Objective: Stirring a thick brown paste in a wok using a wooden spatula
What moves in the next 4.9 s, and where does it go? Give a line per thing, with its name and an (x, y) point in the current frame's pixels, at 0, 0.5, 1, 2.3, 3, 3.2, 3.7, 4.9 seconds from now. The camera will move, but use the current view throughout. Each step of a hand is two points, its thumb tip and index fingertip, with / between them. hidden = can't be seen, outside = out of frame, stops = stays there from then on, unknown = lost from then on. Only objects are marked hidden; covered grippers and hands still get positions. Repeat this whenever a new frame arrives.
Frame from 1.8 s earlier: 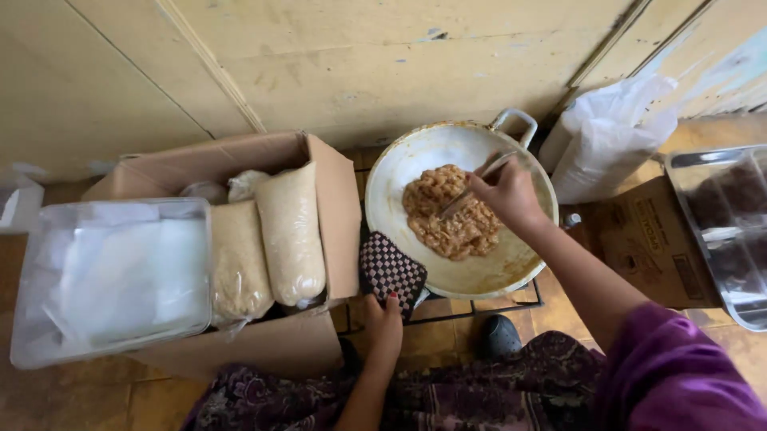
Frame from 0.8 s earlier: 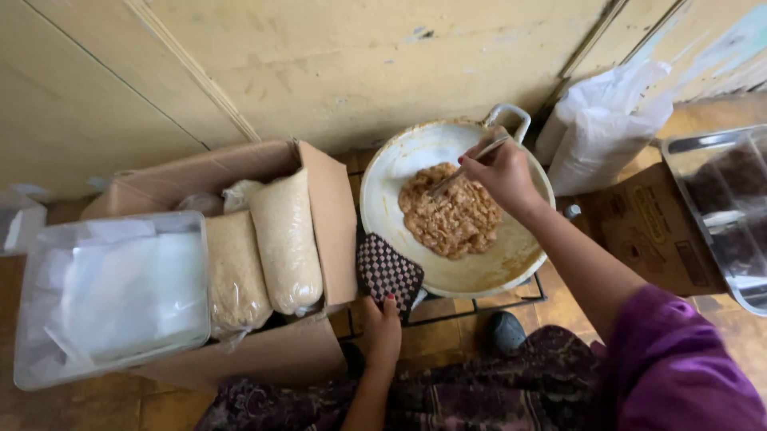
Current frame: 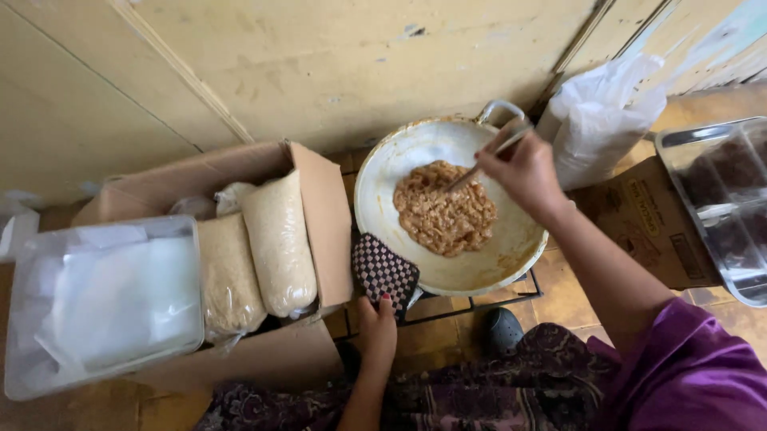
wooden spatula: (483, 164) (486, 168) (488, 190) (503, 200) (523, 192) (529, 201) (522, 217) (511, 233)
left hand: (384, 294)/(376, 300) (381, 293)/(373, 297) (381, 293)/(375, 298) (388, 297)/(369, 279) (361, 349)/(361, 332) (357, 352)/(356, 333) (421, 380)/(418, 358) (291, 412)/(297, 386)
right hand: (475, 152)/(484, 156) (483, 162)/(497, 161) (481, 181)/(496, 183) (504, 190)/(514, 199) (551, 194)/(552, 176) (597, 203)/(589, 187) (589, 240)/(585, 230) (583, 286)/(564, 270)

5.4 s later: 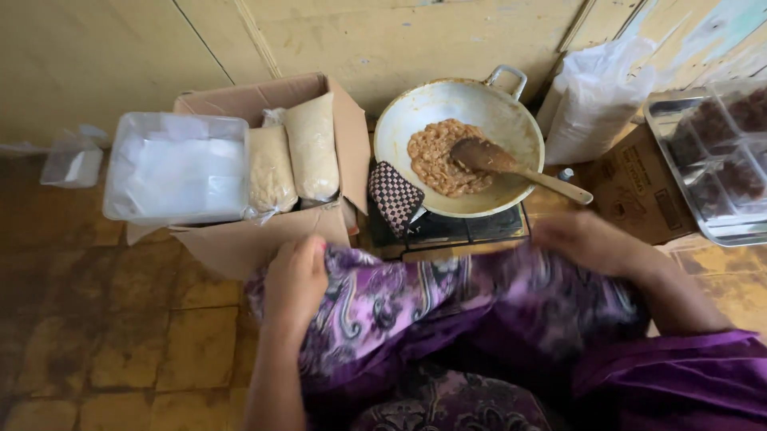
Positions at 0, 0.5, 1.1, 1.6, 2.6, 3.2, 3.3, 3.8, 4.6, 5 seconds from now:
checkered pot holder: (394, 196) (394, 196) (387, 193) (391, 178) (383, 187) (383, 185) (383, 183) (384, 185) (383, 191) (383, 191)
left hand: (314, 249)/(320, 254) (430, 279)/(432, 276) (389, 207)/(382, 217) (392, 192)/(389, 199) (380, 198)/(369, 202) (383, 199)/(364, 198) (385, 198)/(364, 196) (391, 203)/(367, 194) (370, 217)/(368, 222) (379, 241)/(374, 246)
right hand: (539, 235)/(541, 239) (521, 236)/(505, 226) (550, 193)/(561, 180) (535, 191)/(552, 177) (538, 196)/(553, 181) (588, 200)/(586, 201) (556, 219)/(553, 222) (508, 218)/(511, 217) (505, 254)/(502, 256) (501, 243)/(496, 240)

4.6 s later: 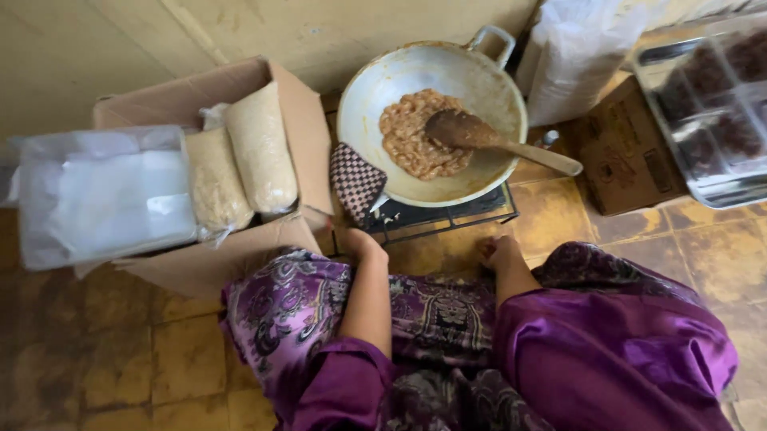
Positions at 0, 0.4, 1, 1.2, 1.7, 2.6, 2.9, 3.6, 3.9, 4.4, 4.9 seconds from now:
left hand: (346, 214)/(346, 216) (362, 229)/(358, 233) (355, 227)/(353, 228) (363, 232)/(352, 231) (363, 231)/(358, 235) (355, 252)/(353, 244) (364, 257)/(356, 248) (353, 223)/(353, 229) (359, 222)/(357, 224) (362, 217)/(351, 221) (367, 226)/(357, 221)
right hand: (495, 228)/(492, 229) (490, 219)/(485, 216) (505, 216)/(485, 214) (505, 214)/(485, 213) (504, 215)/(482, 210) (508, 215)/(486, 207) (509, 215)/(485, 207) (506, 215)/(484, 207) stops

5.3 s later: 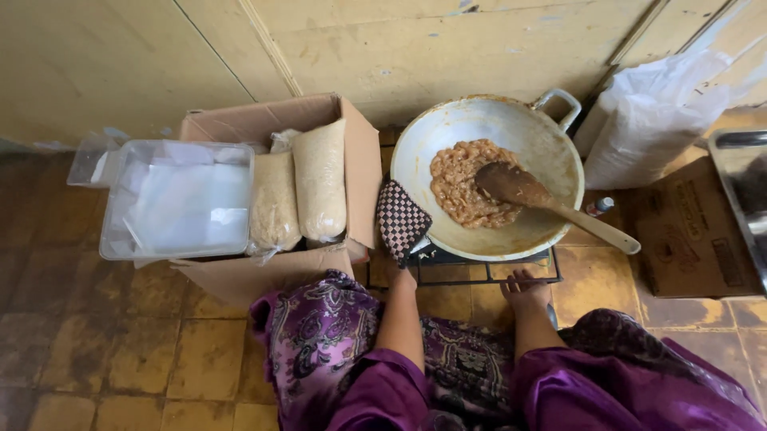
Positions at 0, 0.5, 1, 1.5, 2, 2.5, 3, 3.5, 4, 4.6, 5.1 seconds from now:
wooden spatula: (554, 206) (554, 206) (554, 206) (554, 206) (554, 206) (547, 201) (575, 198) (550, 187) (542, 192) (527, 208) (504, 223)
left hand: (398, 255)/(395, 251) (385, 243)/(384, 247) (399, 238)/(393, 236) (386, 257)/(381, 240) (399, 234)/(385, 232) (403, 230)/(386, 231) (394, 227)/(385, 229) stops
right hand: (539, 274)/(525, 265) (547, 278)/(544, 276) (634, 283)/(643, 280) (695, 259)/(714, 246) (659, 175)/(672, 173) (579, 243)/(607, 211) (610, 215)/(626, 198) (583, 199)/(580, 195) (560, 211)/(565, 199) (560, 223)/(575, 226) (544, 236)/(554, 240)

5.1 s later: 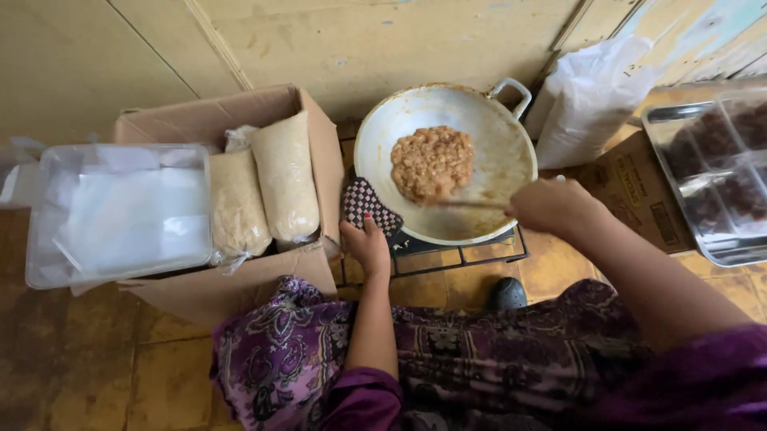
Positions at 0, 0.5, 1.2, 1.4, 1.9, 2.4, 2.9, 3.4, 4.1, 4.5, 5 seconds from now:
wooden spatula: (473, 205) (490, 204) (493, 162) (500, 178) (478, 209) (447, 204) (467, 185) (481, 175) (504, 197) (468, 195) (472, 208)
right hand: (512, 213)/(521, 216) (517, 199)/(530, 206) (515, 177)/(520, 181) (532, 185)/(538, 194) (513, 204)/(518, 215) (481, 221)/(482, 224) (497, 209)/(498, 213) (508, 193)/(509, 198) (530, 192)/(537, 200) (495, 212)/(503, 216) (507, 210)/(510, 219)

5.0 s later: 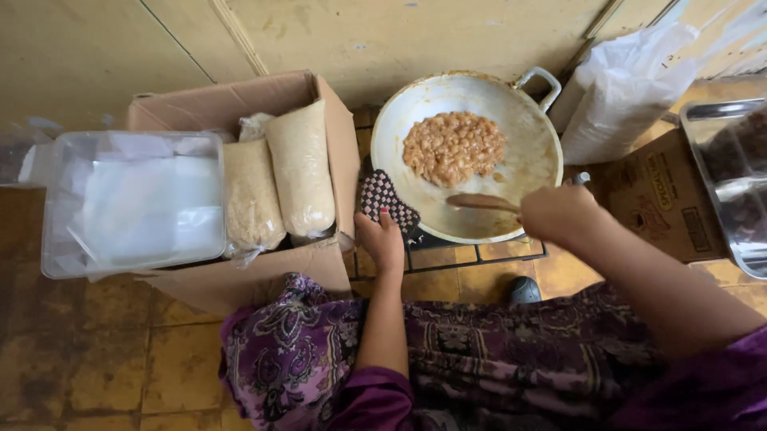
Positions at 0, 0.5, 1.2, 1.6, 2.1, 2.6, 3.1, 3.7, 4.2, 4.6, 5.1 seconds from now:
wooden spatula: (494, 204) (542, 208) (523, 162) (564, 164) (505, 127) (528, 166) (528, 163) (509, 199) (466, 163) (531, 139) (579, 155)
right hand: (530, 207)/(533, 216) (582, 203)/(584, 205) (563, 170)/(564, 173) (573, 173)/(609, 176) (531, 134)/(538, 129) (586, 173)/(578, 162) (578, 183)/(581, 171) (525, 211)/(544, 207) (474, 167)/(462, 190) (540, 170)/(535, 184) (597, 167)/(616, 158)

